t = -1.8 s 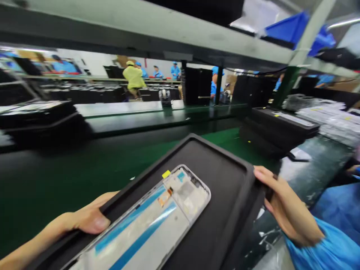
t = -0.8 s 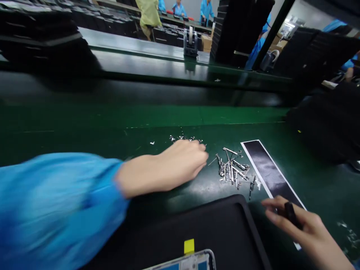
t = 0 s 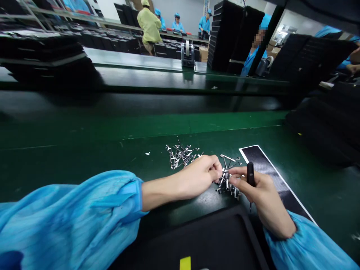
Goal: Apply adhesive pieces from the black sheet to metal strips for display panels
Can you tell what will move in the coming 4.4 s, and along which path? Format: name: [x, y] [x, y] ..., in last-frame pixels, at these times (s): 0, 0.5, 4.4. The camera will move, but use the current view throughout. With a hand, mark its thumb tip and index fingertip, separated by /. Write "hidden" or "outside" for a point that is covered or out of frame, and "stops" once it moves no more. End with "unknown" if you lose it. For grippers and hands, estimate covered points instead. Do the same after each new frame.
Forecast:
black tweezers: [251, 175] [297, 203] hidden
thin metal strip: [224, 175] [258, 201] hidden
left hand: [215, 174]/[218, 179] [247, 199]/[250, 210] [289, 245]/[290, 256]
right hand: [229, 176]/[227, 175] [260, 200]/[261, 215] outside

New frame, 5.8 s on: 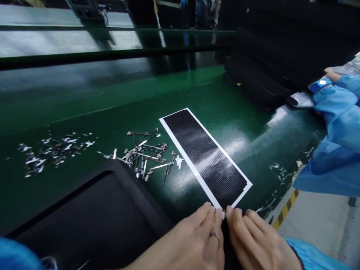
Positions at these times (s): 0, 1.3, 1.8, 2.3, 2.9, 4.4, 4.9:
black tweezers: hidden hidden hidden hidden hidden [299, 199] [311, 204]
left hand: [212, 237]/[225, 228] [222, 248]/[226, 244] unknown
right hand: [247, 237]/[224, 221] [246, 233]/[235, 240] [281, 269]/[240, 232] [264, 234]/[252, 224] [250, 250]/[237, 242] [269, 196]/[268, 197] [280, 197]/[277, 196]

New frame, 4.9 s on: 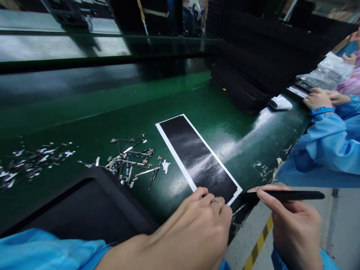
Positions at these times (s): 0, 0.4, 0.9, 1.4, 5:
black tweezers: [284, 196] [275, 193] [276, 189] [289, 206] hidden
left hand: [218, 216]/[223, 221] [226, 225]/[226, 218] [222, 226]/[223, 226] [213, 203]/[212, 220] unknown
right hand: [259, 192]/[257, 192] [251, 191]/[249, 193] [257, 185]/[256, 190] [261, 199]/[262, 198] unknown

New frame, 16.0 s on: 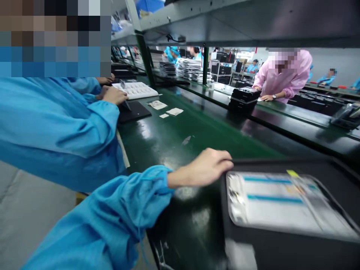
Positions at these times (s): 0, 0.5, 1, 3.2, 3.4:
black tray with display panel: [290, 210] [164, 137] hidden hidden hidden

